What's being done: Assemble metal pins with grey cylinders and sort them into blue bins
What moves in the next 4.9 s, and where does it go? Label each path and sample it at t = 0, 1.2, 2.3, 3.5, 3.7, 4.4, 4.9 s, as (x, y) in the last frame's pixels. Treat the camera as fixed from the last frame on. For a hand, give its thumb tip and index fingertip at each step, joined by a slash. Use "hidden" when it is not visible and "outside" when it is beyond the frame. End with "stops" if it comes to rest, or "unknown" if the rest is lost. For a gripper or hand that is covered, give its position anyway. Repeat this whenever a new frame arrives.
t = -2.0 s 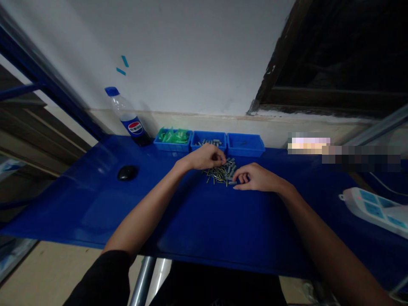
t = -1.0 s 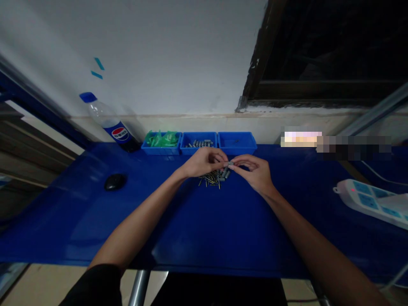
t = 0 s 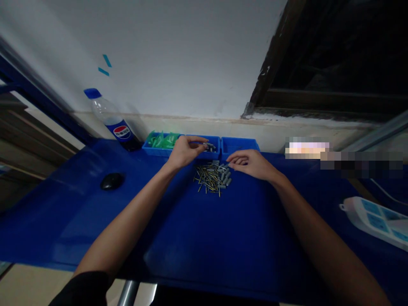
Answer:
grey cylinder: hidden (233, 173) (212, 147) hidden hidden hidden hidden
grey cylinder: hidden hidden hidden (227, 160) (228, 159) (211, 146) hidden
left hand: (209, 147)/(209, 142) (218, 160)/(222, 160) (211, 147)/(210, 143) (223, 162)/(226, 159) (226, 160)/(229, 159) (208, 145)/(209, 142) (216, 151)/(219, 152)
right hand: (229, 166)/(226, 164) (237, 176)/(235, 175) (233, 171)/(222, 170) (231, 164)/(232, 162) (231, 163)/(233, 160) (232, 174)/(225, 175) (234, 176)/(229, 177)

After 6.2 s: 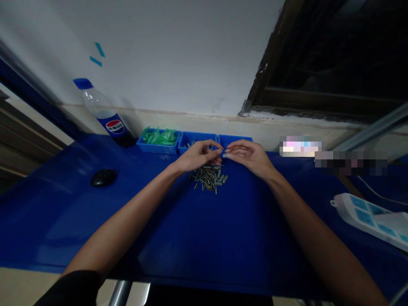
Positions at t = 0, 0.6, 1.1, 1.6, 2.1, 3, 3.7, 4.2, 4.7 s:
grey cylinder: (224, 156) (215, 153) hidden hidden hidden hidden hidden hidden hidden
grey cylinder: hidden hidden hidden (228, 173) (226, 154) (210, 148) hidden hidden hidden
left hand: (224, 153)/(224, 151) (217, 155)/(217, 151) (210, 145)/(211, 144) (214, 147)/(215, 146) (220, 153)/(222, 153) (212, 148)/(210, 145) stops
right hand: (228, 158)/(229, 149) (226, 162)/(225, 153) (226, 183)/(224, 177) (229, 175)/(227, 172) (228, 153)/(228, 154) (223, 170)/(225, 168) (223, 177)/(224, 174) (223, 180)/(225, 176) (221, 181)/(223, 176)

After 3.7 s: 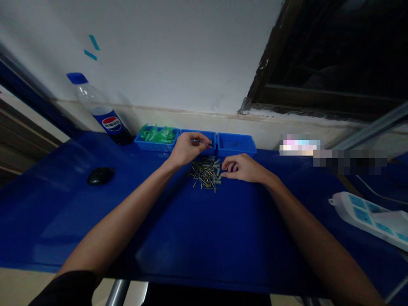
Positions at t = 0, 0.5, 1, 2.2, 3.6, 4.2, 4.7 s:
grey cylinder: hidden hidden hidden (221, 168) (208, 143) hidden hidden
grey cylinder: hidden hidden hidden hidden hidden (223, 179) (222, 161)
left hand: (210, 145)/(209, 144) (210, 146)/(210, 144) (210, 147)/(211, 146) (213, 155)/(217, 154) (207, 143)/(208, 141) (212, 148)/(214, 148) (216, 154)/(219, 154)
right hand: (222, 176)/(223, 173) (222, 179)/(224, 174) (220, 179)/(222, 175) (223, 172)/(220, 165) (219, 187)/(218, 184) (228, 182)/(228, 181) (223, 166)/(228, 161)

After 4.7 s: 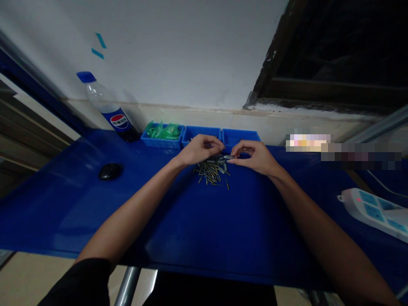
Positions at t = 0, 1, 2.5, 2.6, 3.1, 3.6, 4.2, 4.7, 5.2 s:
grey cylinder: (227, 157) (213, 140) hidden hidden hidden hidden hidden hidden hidden
grey cylinder: hidden hidden (229, 150) (230, 149) (216, 145) hidden hidden hidden hidden
left hand: (221, 150)/(224, 150) (212, 141)/(213, 140) (222, 151)/(225, 150) (224, 152)/(226, 151) (216, 145)/(217, 143) (214, 147)/(217, 147) (217, 152)/(220, 152) stops
right hand: (229, 162)/(234, 157) (231, 172)/(223, 172) (229, 155)/(231, 150) (229, 154)/(231, 149) (228, 164)/(228, 161) (225, 179)/(224, 174) (223, 176)/(223, 175) (223, 173)/(223, 174) (226, 168)/(223, 168)

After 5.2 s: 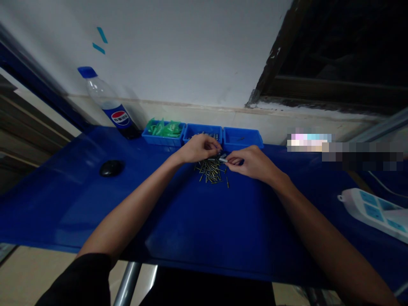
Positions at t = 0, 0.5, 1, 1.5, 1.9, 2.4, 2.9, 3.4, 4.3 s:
grey cylinder: hidden (236, 182) (236, 176) (229, 150) (224, 147) (215, 137) hidden hidden hidden
left hand: (218, 153)/(222, 152) (216, 156)/(219, 154) (219, 154)/(221, 154) (224, 151)/(226, 149) (220, 146)/(223, 144) (214, 137)/(215, 136) (217, 140)/(218, 138) (217, 141)/(219, 140) (222, 164)/(221, 166)
right hand: (227, 166)/(224, 166) (228, 163)/(224, 163) (238, 181)/(233, 177) (229, 151)/(228, 148) (226, 153)/(223, 147) (230, 165)/(222, 164) (231, 163)/(225, 160) (237, 165)/(233, 163) (228, 158)/(230, 155)

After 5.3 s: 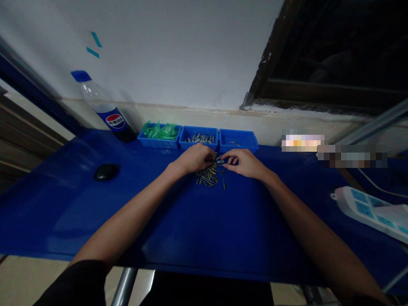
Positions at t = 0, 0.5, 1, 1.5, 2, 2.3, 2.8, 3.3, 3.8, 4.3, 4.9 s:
grey cylinder: (221, 162) (221, 161) (221, 160) (220, 156) (220, 154) (216, 149) hidden hidden hidden hidden hidden
left hand: (208, 163)/(214, 163) (208, 161)/(215, 162) (212, 157)/(215, 156) (218, 160)/(220, 156) (217, 154)/(220, 151) (214, 149)/(217, 147) (205, 139)/(206, 133) (204, 162)/(207, 163) (201, 162)/(204, 163) (203, 160)/(205, 160) (218, 153)/(216, 154)
right hand: (224, 165)/(220, 161) (225, 165)/(221, 164) (223, 163)/(221, 162) (223, 162)/(224, 156) (222, 161)/(223, 155) (223, 157)/(223, 152) (223, 157)/(218, 156) (222, 158)/(218, 157) stops

